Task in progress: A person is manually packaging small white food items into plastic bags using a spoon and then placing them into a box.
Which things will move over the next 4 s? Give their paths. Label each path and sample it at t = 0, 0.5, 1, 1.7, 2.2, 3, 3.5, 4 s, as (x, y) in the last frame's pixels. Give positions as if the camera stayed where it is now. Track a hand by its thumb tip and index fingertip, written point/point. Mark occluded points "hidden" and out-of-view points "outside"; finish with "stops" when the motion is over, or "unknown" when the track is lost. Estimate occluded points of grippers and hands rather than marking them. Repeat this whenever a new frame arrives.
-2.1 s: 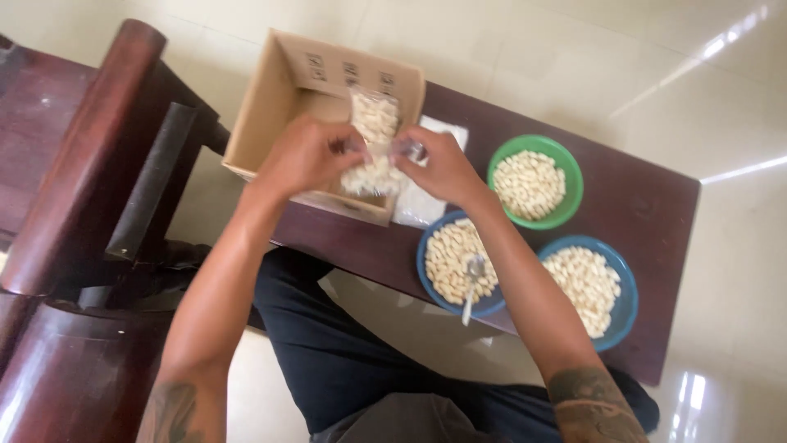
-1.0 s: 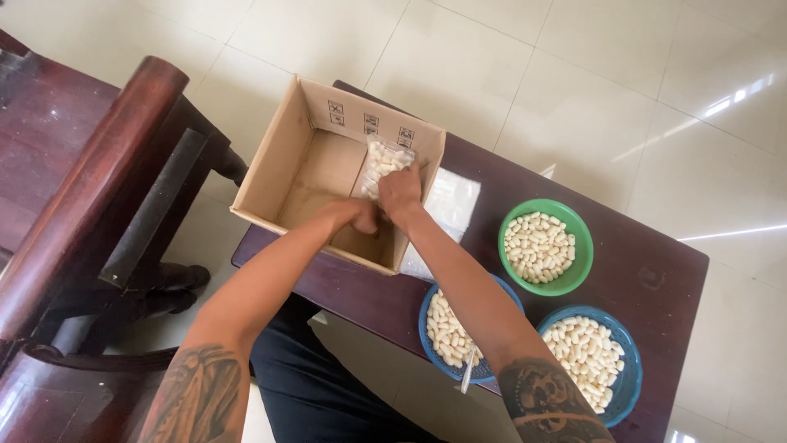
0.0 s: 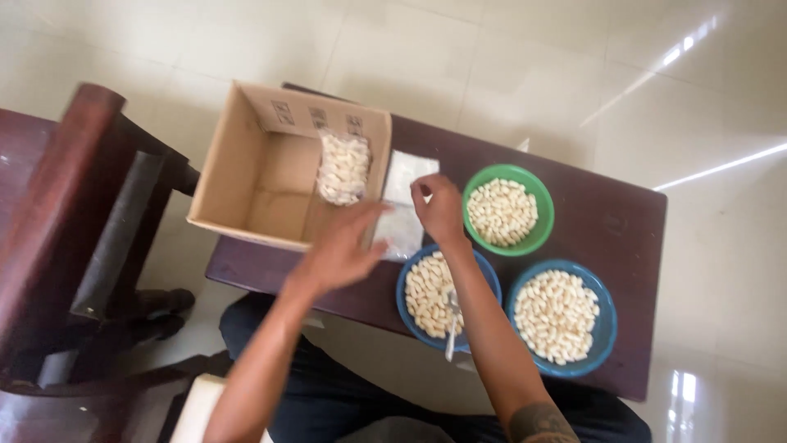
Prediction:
clear plastic bag: hidden hidden (427, 243) (466, 326) (472, 320) (468, 323) (462, 316) (483, 341)
left hand: (386, 246)/(391, 209) (417, 341)/(420, 332) (414, 304)/(414, 285) (454, 348)/(453, 341) (448, 339)/(455, 343) (441, 346)/(443, 345) (462, 355)/(462, 355) (478, 375)/(472, 389)
right hand: (411, 185)/(414, 187) (415, 201)/(416, 210) (439, 269)/(439, 270) (459, 355)/(457, 356) (461, 350)/(455, 346) (488, 347)/(483, 345) (472, 348)/(459, 338) (478, 350)/(482, 321)

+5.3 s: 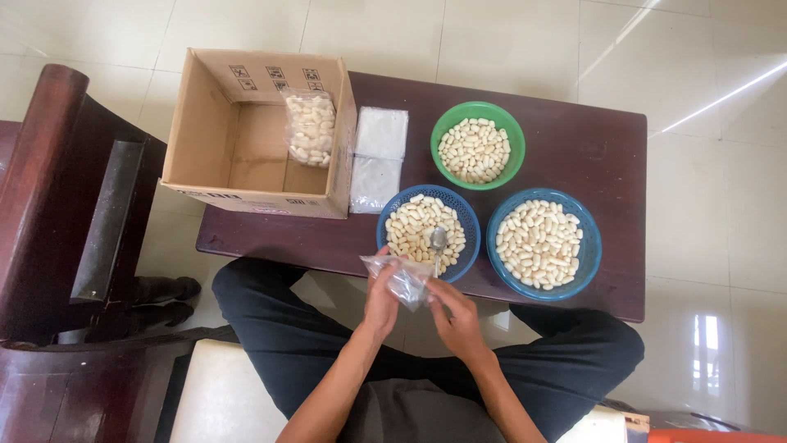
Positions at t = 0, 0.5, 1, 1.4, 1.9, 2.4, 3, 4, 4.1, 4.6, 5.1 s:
clear plastic bag: (401, 278) (423, 279) (411, 271) (382, 244) (370, 249) (375, 247) (377, 249) (381, 256) (384, 258) (379, 246) (383, 252)
metal spoon: (438, 251) (438, 251) (438, 251) (438, 251) (452, 247) (438, 220) (441, 235) (386, 260) (385, 266) (437, 231) (435, 249)
left hand: (396, 262)/(386, 248) (384, 279)/(396, 237) (390, 258)/(393, 255) (362, 241)/(373, 241) (356, 244)/(362, 237) (358, 241)/(361, 235) (362, 240)/(364, 235) (369, 242)/(374, 238) (372, 241)/(378, 237) (365, 244)/(370, 239) (366, 245)/(371, 239)
right hand: (432, 296)/(422, 279) (453, 274)/(449, 270) (447, 251)/(451, 227) (445, 278)/(466, 287) (474, 263)/(473, 268) (477, 225)/(468, 230) (485, 242)/(472, 251) (439, 260)/(431, 270) (429, 265)/(424, 274) (505, 247)/(484, 256) (480, 257)/(467, 266)

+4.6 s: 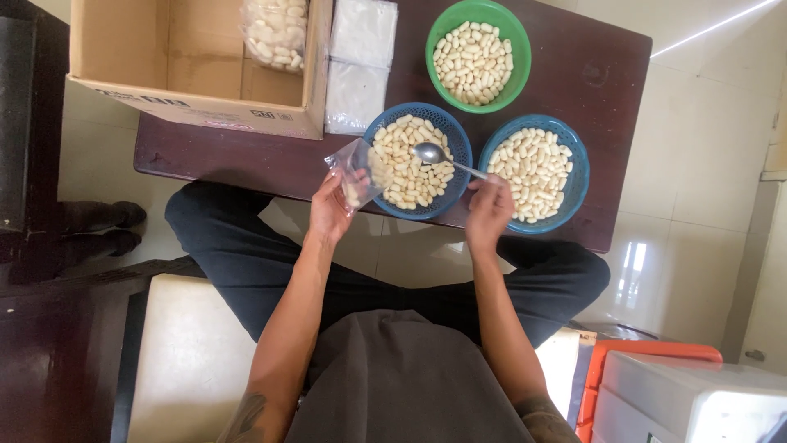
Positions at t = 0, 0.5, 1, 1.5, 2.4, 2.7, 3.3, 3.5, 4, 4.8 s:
clear plastic bag: (357, 174) (362, 181) (353, 177) (365, 180) (360, 163) (360, 167) (355, 167) (356, 167) (364, 167) (379, 175)
metal spoon: (451, 162) (426, 181) (440, 178) (400, 182) (448, 175) (431, 167) (420, 181) (426, 181) (443, 164) (403, 168)
left hand: (340, 171)/(346, 165) (343, 172)/(349, 165) (329, 166)/(337, 162) (335, 167)/(354, 160) (331, 148)/(347, 148) (329, 150)/(350, 151) (313, 156)/(338, 151) (315, 156)/(340, 151) (329, 159)/(349, 151) (355, 166)/(366, 154)
right hand: (497, 179)/(474, 188) (464, 188)/(450, 196) (483, 187)/(467, 194) (423, 192)/(412, 201) (478, 190)/(459, 205) (458, 190)/(446, 195) (453, 191)/(439, 197) (462, 191)/(449, 196) (489, 182)/(474, 187) (435, 191)/(420, 197)

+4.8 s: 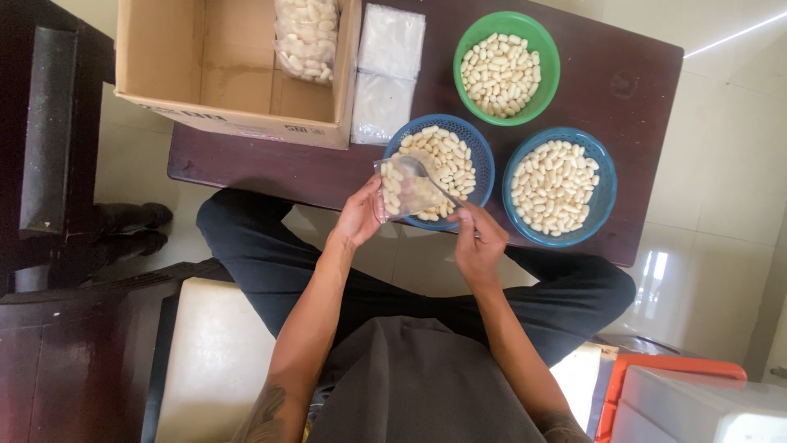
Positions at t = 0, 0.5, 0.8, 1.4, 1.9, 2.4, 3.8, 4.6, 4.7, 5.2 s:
clear plastic bag: (406, 186) (375, 179) (379, 178) (392, 181) (391, 177) (393, 178) (384, 172) (388, 173) (387, 173) (394, 180)
metal spoon: (435, 185) (456, 196) (441, 199) (465, 189) (472, 186) (441, 196) (445, 202) (446, 206) (449, 205) (466, 182)
left hand: (382, 177)/(394, 164) (358, 164)/(373, 166) (354, 163)/(376, 167) (365, 164)/(386, 168) (369, 171)/(378, 161) (377, 181)/(376, 159) (371, 180)/(367, 156) (365, 174)/(372, 159) (364, 173)/(372, 159) (371, 174)/(380, 160)
right hand: (465, 206)/(449, 211) (493, 202)/(477, 215) (475, 207)/(459, 219) (504, 201)/(488, 209) (521, 202)/(505, 210) (474, 209)/(460, 217) (485, 209)/(470, 216) (484, 211)/(469, 222) (488, 211)/(474, 220) (515, 194)/(499, 202)

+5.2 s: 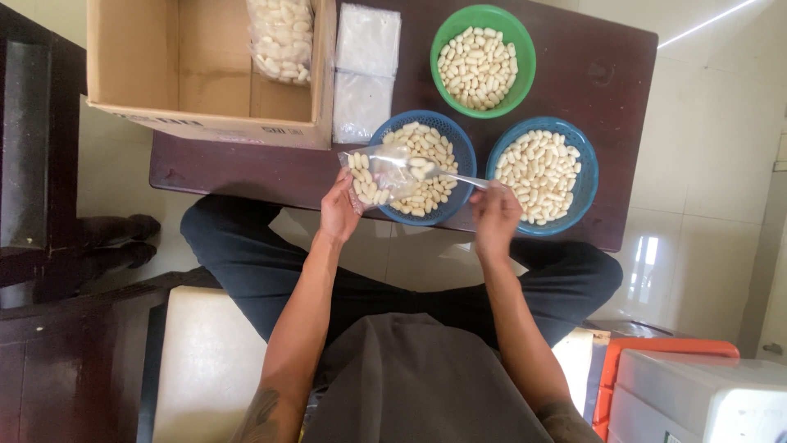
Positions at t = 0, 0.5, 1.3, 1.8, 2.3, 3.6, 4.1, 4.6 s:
metal spoon: (448, 175) (429, 180) (433, 197) (453, 181) (457, 168) (434, 183) (422, 195) (458, 189)
left hand: (352, 172)/(361, 157) (365, 182)/(362, 160) (367, 168)/(367, 164) (343, 172)/(354, 155) (356, 176)/(363, 161) (370, 177)/(366, 166) (373, 182)/(371, 169) (359, 172)/(363, 164)
right hand: (497, 184)/(481, 193) (468, 190)/(452, 205) (465, 199)/(451, 214) (496, 187)/(480, 195) (508, 177)/(489, 188) (487, 198)/(468, 200) (468, 201)/(451, 215) (498, 200)/(480, 211)

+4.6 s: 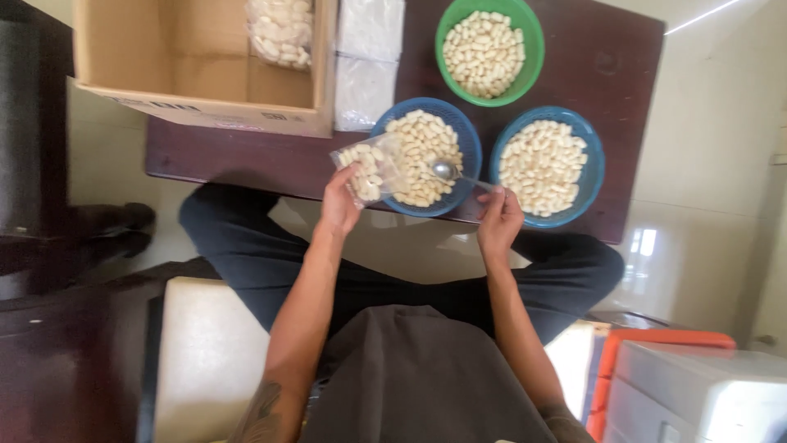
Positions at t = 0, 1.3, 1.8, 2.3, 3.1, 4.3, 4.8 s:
metal spoon: (461, 177) (457, 171) (435, 173) (452, 174) (439, 185) (449, 152) (454, 161)
left hand: (361, 160)/(364, 151) (356, 155)/(374, 151) (354, 153)/(372, 148) (349, 156)/(357, 144) (336, 151)/(363, 140) (350, 158)/(370, 147) (344, 159)/(363, 145)
right hand: (502, 188)/(484, 200) (510, 181)/(492, 192) (477, 190)/(456, 201) (490, 182)/(470, 194) (479, 191)/(464, 202) (497, 172)/(474, 180) (491, 173)/(469, 188)

